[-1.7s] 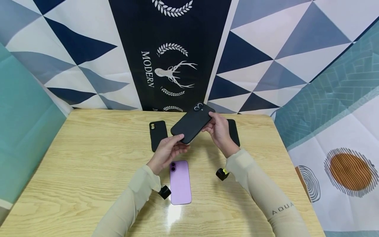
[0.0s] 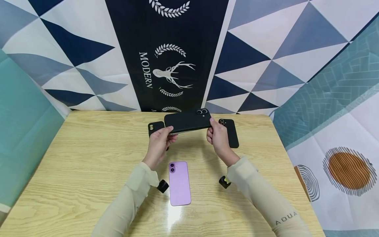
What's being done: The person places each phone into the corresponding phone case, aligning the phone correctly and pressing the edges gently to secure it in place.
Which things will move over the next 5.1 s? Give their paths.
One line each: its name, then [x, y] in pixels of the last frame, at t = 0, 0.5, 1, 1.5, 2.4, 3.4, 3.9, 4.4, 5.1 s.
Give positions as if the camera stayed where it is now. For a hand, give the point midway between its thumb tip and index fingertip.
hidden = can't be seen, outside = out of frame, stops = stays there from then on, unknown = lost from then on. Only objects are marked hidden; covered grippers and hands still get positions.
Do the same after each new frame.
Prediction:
phone in black case: [188, 121] [188, 121] [189, 122] [190, 121] [195, 122] [195, 122] [196, 121] [196, 121] [194, 123]
left hand: [180, 129] [180, 130] [180, 131] [181, 130] [187, 132] [189, 134] [189, 137] [193, 137] [183, 129]
right hand: [218, 125] [217, 126] [211, 128] [199, 132] [196, 136] [194, 137] [195, 137] [199, 138] [201, 139]

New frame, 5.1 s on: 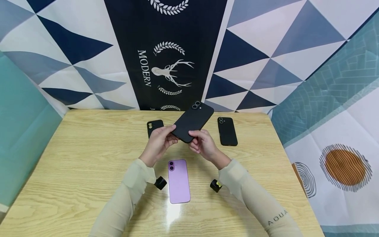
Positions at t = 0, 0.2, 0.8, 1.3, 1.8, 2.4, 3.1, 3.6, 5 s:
phone in black case: [193, 121] [192, 121] [191, 120] [191, 122] [192, 125] [197, 128] [202, 130] stops
left hand: [182, 128] [182, 129] [188, 133] [191, 136] [191, 137] [168, 133] [160, 133] stops
right hand: [200, 137] [200, 137] [204, 116] [203, 116] [205, 119] [209, 122] [214, 124] stops

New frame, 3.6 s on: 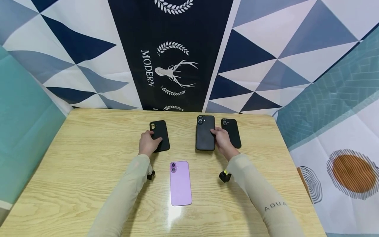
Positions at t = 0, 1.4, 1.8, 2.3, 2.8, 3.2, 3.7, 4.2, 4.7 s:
left hand: [163, 135] [164, 135] [163, 135] [162, 137] [159, 135] [158, 133] [157, 136] stops

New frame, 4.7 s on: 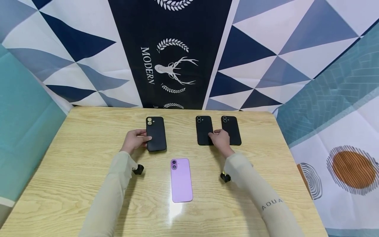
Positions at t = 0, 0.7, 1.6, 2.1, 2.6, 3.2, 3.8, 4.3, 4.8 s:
right hand: [218, 132] [198, 153] [190, 165] [190, 166] [190, 164] [185, 166] [182, 170] [185, 168] [187, 164]

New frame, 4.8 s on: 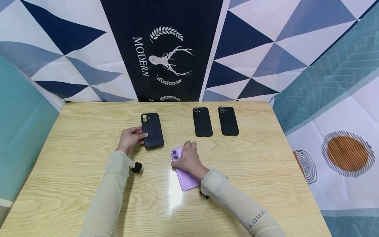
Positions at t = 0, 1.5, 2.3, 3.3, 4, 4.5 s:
black phone case: [152, 130] [152, 131] [151, 130] [153, 130] [158, 130] [163, 132]
purple phone: [186, 170] [186, 168] [187, 167] [187, 163] [186, 151] [185, 147]
left hand: [151, 131] [151, 131] [150, 131] [151, 130] [156, 131] [162, 133]
right hand: [186, 156] [192, 155] [192, 152] [194, 148] [196, 136] [195, 133]

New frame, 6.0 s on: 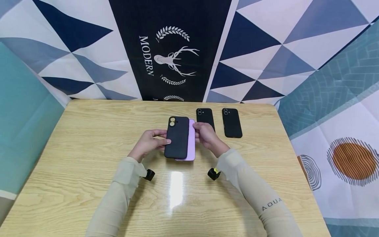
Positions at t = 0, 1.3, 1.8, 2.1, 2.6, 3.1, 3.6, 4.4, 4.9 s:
black phone case: [177, 138] [181, 138] [180, 138] [180, 138] [180, 142] [180, 149] [180, 152] [169, 129] [168, 126]
purple phone: [189, 141] [182, 139] [180, 138] [180, 138] [180, 142] [180, 149] [180, 152] [169, 129] [168, 126]
left hand: [176, 138] [179, 138] [179, 138] [179, 139] [174, 126] [174, 131] [175, 135] [156, 124] [155, 123]
right hand: [198, 126] [197, 123] [192, 123] [192, 124] [188, 126] [183, 133] [181, 135] [186, 135] [186, 138]

